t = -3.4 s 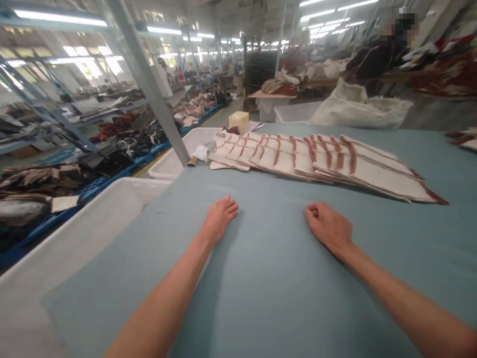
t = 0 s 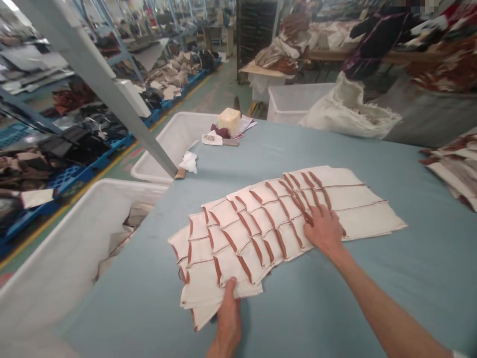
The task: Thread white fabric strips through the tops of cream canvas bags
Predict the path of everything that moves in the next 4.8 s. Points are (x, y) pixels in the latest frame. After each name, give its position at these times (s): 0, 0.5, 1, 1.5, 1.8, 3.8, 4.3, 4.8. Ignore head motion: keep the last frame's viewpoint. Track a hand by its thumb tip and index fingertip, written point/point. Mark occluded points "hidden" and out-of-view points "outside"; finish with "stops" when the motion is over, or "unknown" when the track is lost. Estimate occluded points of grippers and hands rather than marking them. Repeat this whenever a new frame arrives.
stack of cream canvas bags: (268, 229) (229, 299) (231, 298) (245, 288) (244, 290) outside outside (182, 355)
cream canvas bag with brown trim: (358, 204) (342, 265) (342, 258) (332, 238) (329, 240) (260, 327) (254, 334) (268, 320)
right hand: (311, 221)/(312, 207) (283, 300)/(291, 272) (326, 324)/(337, 287) (338, 291)/(323, 269) (336, 296)/(327, 272) outside outside outside

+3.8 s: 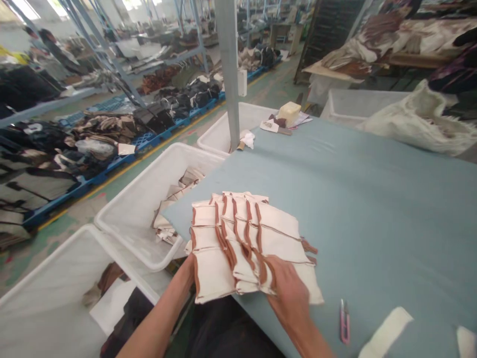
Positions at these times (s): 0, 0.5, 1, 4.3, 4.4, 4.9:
cream canvas bag with brown trim: (287, 249) (278, 254) (292, 258) outside hidden outside
right hand: (268, 281)/(265, 259) (248, 292)/(253, 271) (284, 264)/(277, 258) unknown

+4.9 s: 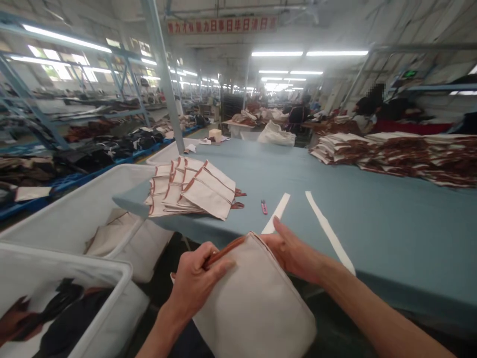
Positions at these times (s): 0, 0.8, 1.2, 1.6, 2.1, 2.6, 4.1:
cream canvas bag with brown trim: (250, 303) (257, 254) (255, 264) (252, 263) (274, 268) (265, 280) (242, 260)
left hand: (230, 258)/(213, 274) (238, 249)/(245, 238) (248, 262)/(251, 262) (251, 252)/(252, 267) (263, 253)/(261, 271) (266, 267)/(257, 282) (241, 247)/(237, 265)
right hand: (260, 221)/(250, 269) (268, 246)/(265, 261) (261, 251)/(265, 270) (255, 261)/(262, 265) (267, 250)/(274, 267) (260, 264)/(272, 278) (245, 258)/(246, 264)

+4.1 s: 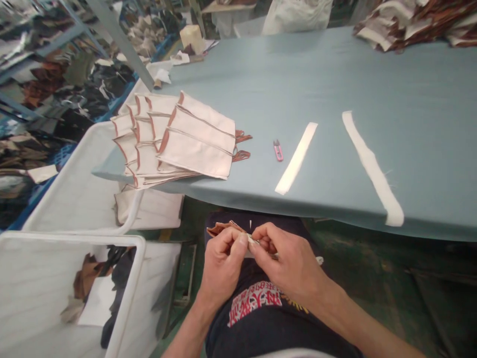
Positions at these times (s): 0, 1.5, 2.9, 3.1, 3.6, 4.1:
cream canvas bag with brown trim: (250, 247) (279, 235) (269, 232) (269, 234) (272, 233) (246, 214)
white fabric strip: (297, 158) (297, 158) (297, 158) (298, 156) (296, 163) (302, 138)
left hand: (246, 234)/(243, 254) (267, 209)/(261, 227) (276, 202)/(281, 191) (273, 203)/(279, 191) (276, 202)/(281, 194) (272, 204)/(279, 195)
right hand: (254, 242)/(256, 246) (276, 208)/(280, 205) (290, 185)/(286, 190) (293, 178)/(287, 183) (307, 155)/(306, 157) (317, 109)/(314, 113)

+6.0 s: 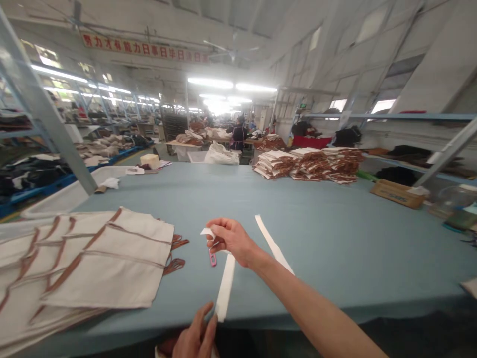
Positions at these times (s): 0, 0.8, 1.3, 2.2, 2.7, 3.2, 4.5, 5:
cream canvas bag with brown trim: (165, 351) outside outside outside outside outside outside outside
white fabric strip: (212, 237) outside outside outside outside outside outside outside
left hand: (215, 313)/(219, 304) outside/(196, 356) outside outside outside outside outside outside
right hand: (208, 221)/(207, 225) (198, 310)/(206, 293) outside/(206, 335) outside outside outside outside outside

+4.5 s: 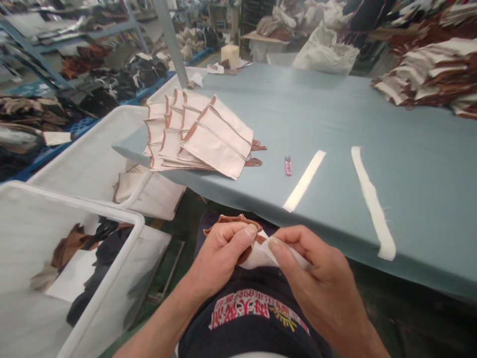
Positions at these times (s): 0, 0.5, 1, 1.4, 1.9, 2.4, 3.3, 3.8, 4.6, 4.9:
cream canvas bag with brown trim: (252, 254) (245, 251) (247, 249) (244, 241) (244, 242) (244, 236) (263, 262) (266, 280) (267, 279) (264, 276)
white fabric strip: (287, 255) (281, 246) (276, 246) (277, 249) (276, 250) (275, 248) (283, 294) (265, 302) (261, 303) (260, 303)
left hand: (259, 225)/(245, 257) (255, 222)/(241, 253) (253, 223)/(239, 250) (259, 241)/(261, 245) (254, 240)/(259, 248) (252, 243)/(261, 252) (256, 247)/(246, 264) (249, 253)/(232, 271) (250, 249)/(236, 265) (244, 247)/(237, 257)
right hand: (275, 242)/(271, 255) (264, 232)/(261, 240) (261, 230)/(260, 239) (264, 229)/(262, 240) (261, 235)/(262, 241) (260, 238)/(265, 248) (263, 249)/(264, 256) (254, 250)/(245, 254) (262, 241)/(257, 254) (256, 237)/(255, 248)

